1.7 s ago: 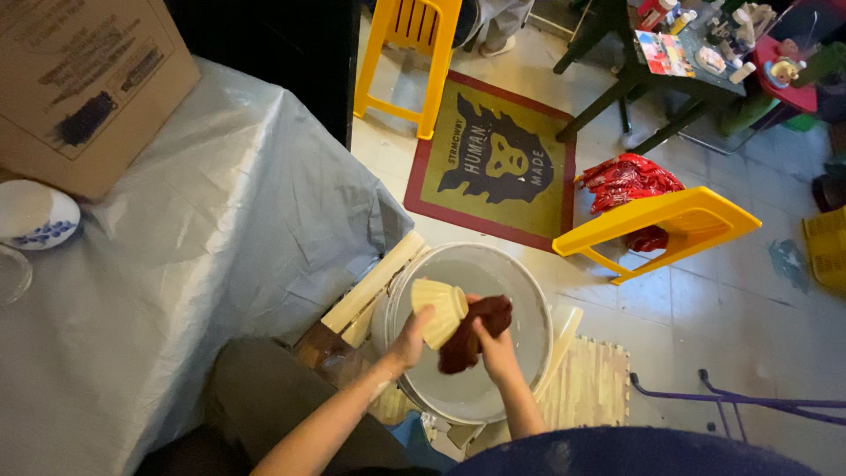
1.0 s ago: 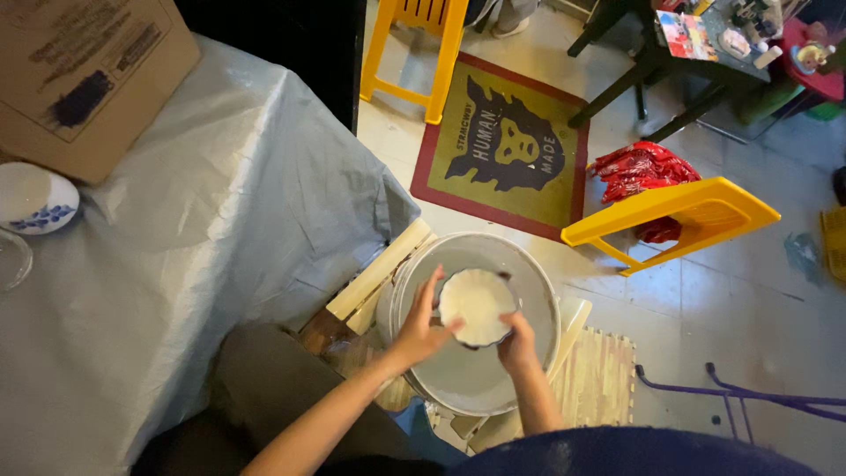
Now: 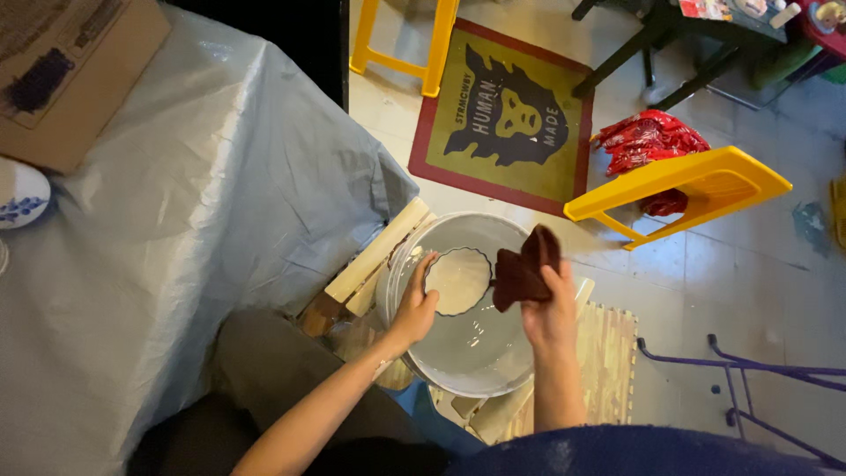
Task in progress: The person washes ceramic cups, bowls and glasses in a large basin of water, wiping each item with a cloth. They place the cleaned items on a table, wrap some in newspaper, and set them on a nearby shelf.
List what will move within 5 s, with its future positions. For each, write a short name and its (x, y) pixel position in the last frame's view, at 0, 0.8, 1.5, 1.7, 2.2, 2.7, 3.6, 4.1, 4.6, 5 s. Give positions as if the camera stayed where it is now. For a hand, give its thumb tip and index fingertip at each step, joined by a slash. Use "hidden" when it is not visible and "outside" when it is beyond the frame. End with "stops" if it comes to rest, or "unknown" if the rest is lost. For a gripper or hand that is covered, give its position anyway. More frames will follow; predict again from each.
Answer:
cream fluted bowl with blue rim: (459, 282) (454, 301) (463, 305) (465, 305) (454, 302) (455, 293) (483, 280) (503, 274) (465, 294) (453, 270)
dark brown cloth: (526, 270) (461, 287) (498, 293) (504, 294) (491, 286) (491, 267) (521, 267) (548, 264) (497, 264) (501, 256)
left hand: (433, 289)/(432, 252) (441, 290)/(444, 262) (449, 284)/(455, 265) (444, 287)/(448, 273) (437, 286)/(440, 277) (435, 281)/(439, 276) (464, 309)/(437, 259) (430, 291)/(427, 294) (457, 299)/(459, 256) (434, 263)/(435, 239)
right hand: (548, 275)/(550, 254) (472, 280)/(469, 258) (447, 319)/(454, 272) (461, 322)/(466, 268) (458, 290)/(450, 262) (496, 277)/(473, 276) (494, 289)/(502, 261) (523, 282)/(538, 264) (486, 295)/(488, 266) (485, 285)/(504, 253)

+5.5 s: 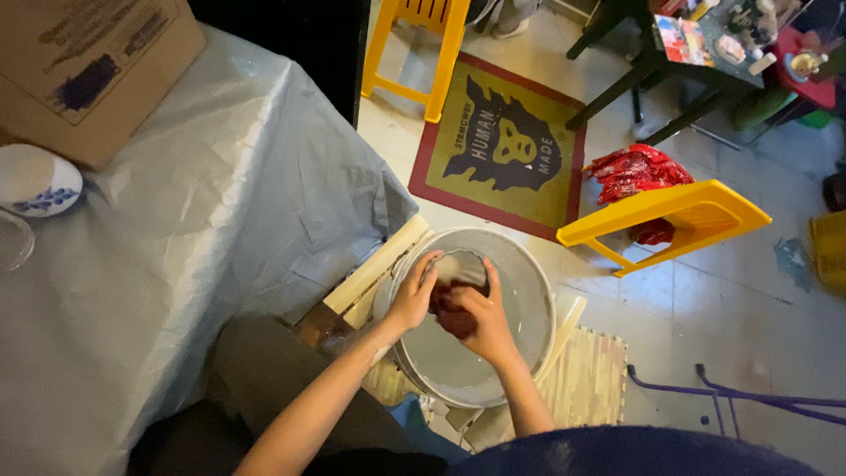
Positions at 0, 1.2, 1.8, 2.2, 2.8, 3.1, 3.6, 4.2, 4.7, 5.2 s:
cream fluted bowl with blue rim: (459, 275) (447, 283) (333, 254) (142, 313) (30, 319) outside stops
dark brown cloth: (456, 308) (514, 280) (522, 275) (529, 226) (523, 225) (520, 224) (515, 223) (421, 249) (427, 247) hidden
left hand: (433, 269)/(439, 252) (456, 313)/(435, 257) (270, 239)/(346, 226) (121, 308)/(136, 298) (60, 318)/(34, 314) (52, 359)/outside (148, 348)/(63, 322) (188, 360)/(139, 327) (126, 366)/(97, 345) outside
right hand: (443, 321)/(452, 302) (502, 291)/(513, 260) (523, 278)/(528, 263) (513, 228)/(521, 211) (470, 217)/(483, 199) (475, 222)/(491, 201) (519, 221)/(539, 203) (421, 267)/(425, 242) (436, 249)/(440, 224) (231, 256)/(206, 225)

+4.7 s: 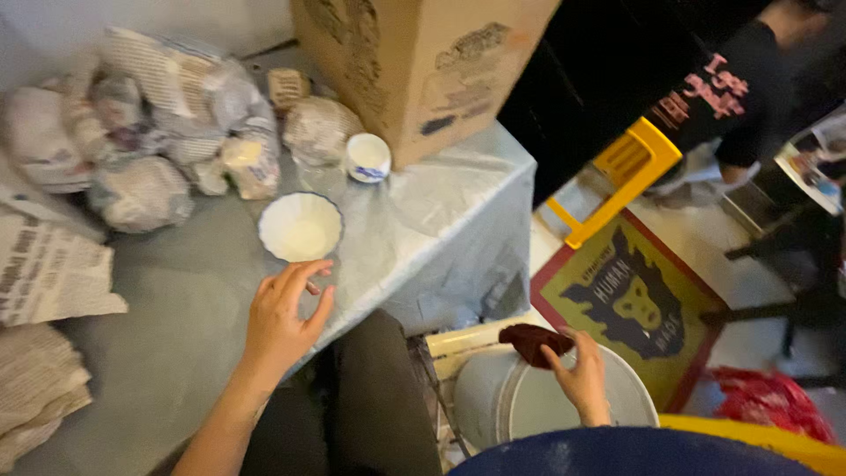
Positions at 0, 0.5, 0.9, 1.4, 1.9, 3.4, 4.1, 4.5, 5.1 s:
cream fluted bowl with blue rim: (300, 227) (300, 227) (300, 227) (300, 227) (300, 227) (421, 197) (418, 190) stops
dark brown cloth: (534, 344) hidden hidden hidden hidden (508, 336) hidden hidden hidden
crumpled newspaper wrapping: (161, 77) (161, 77) (161, 77) (208, 46) (230, 30) (540, 280) (314, 262) (289, 258) (290, 262)
left hand: (331, 290)/(330, 266) (226, 184)/(207, 162) (227, 188)/(204, 162) (236, 186)/(220, 167) (312, 224)/(291, 206) (431, 225)/(448, 196) (302, 265)/(292, 235) (302, 280)/(278, 240) (277, 263)/(267, 242)
right hand: (545, 350)/(560, 330) (419, 259)/(422, 230) (222, 129)/(233, 55) (245, 97)/(272, 56) (266, 76)/(291, 52) (576, 306)/(558, 281) (356, 263)/(365, 234) (319, 265)/(321, 235) (355, 314)/(366, 296)

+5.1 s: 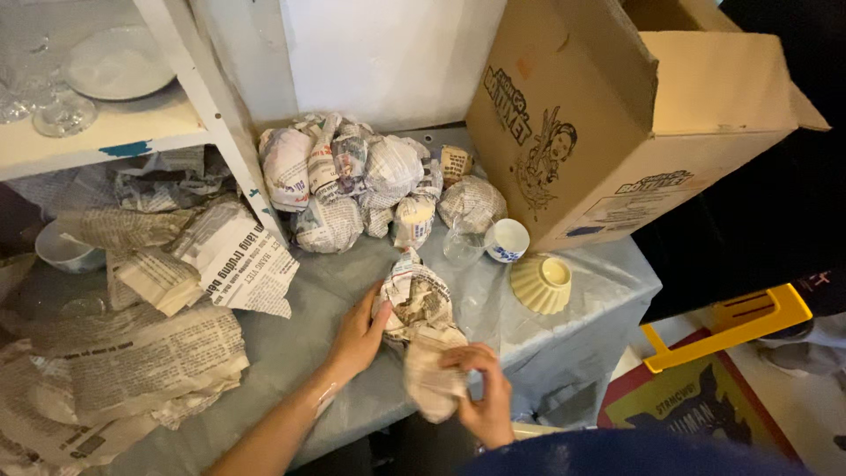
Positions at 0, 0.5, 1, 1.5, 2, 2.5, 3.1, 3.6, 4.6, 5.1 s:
crumpled newspaper wrapping: (420, 317) (413, 306) (403, 289) (410, 293) (415, 296) (419, 319) (419, 333) (383, 285) (381, 285) (384, 319)
cream handled cup with dark pattern: hidden hidden hidden (410, 253) (419, 263) (435, 290) (445, 292) (506, 323) (509, 314) (509, 314)
small torn newspaper scrap: hidden hidden hidden (501, 271) (464, 291) hidden hidden (462, 286) (473, 282) (415, 288)
left hand: (387, 304)/(381, 281) (374, 297)/(373, 278) (366, 291)/(372, 289) (362, 287)/(369, 293) (371, 295)/(374, 290) (380, 297)/(379, 283) (381, 301)/(383, 283) (325, 275)/(330, 259) (324, 269)/(336, 261) (369, 291)/(335, 261)
right hand: (446, 379)/(463, 366) (502, 376)/(489, 348) (393, 303)/(409, 267) (504, 282)/(492, 280) (474, 293)/(475, 272) (446, 297)/(450, 285) (468, 295)/(478, 294) (528, 306)/(546, 318) (486, 275)/(484, 265) (414, 298)/(428, 271)

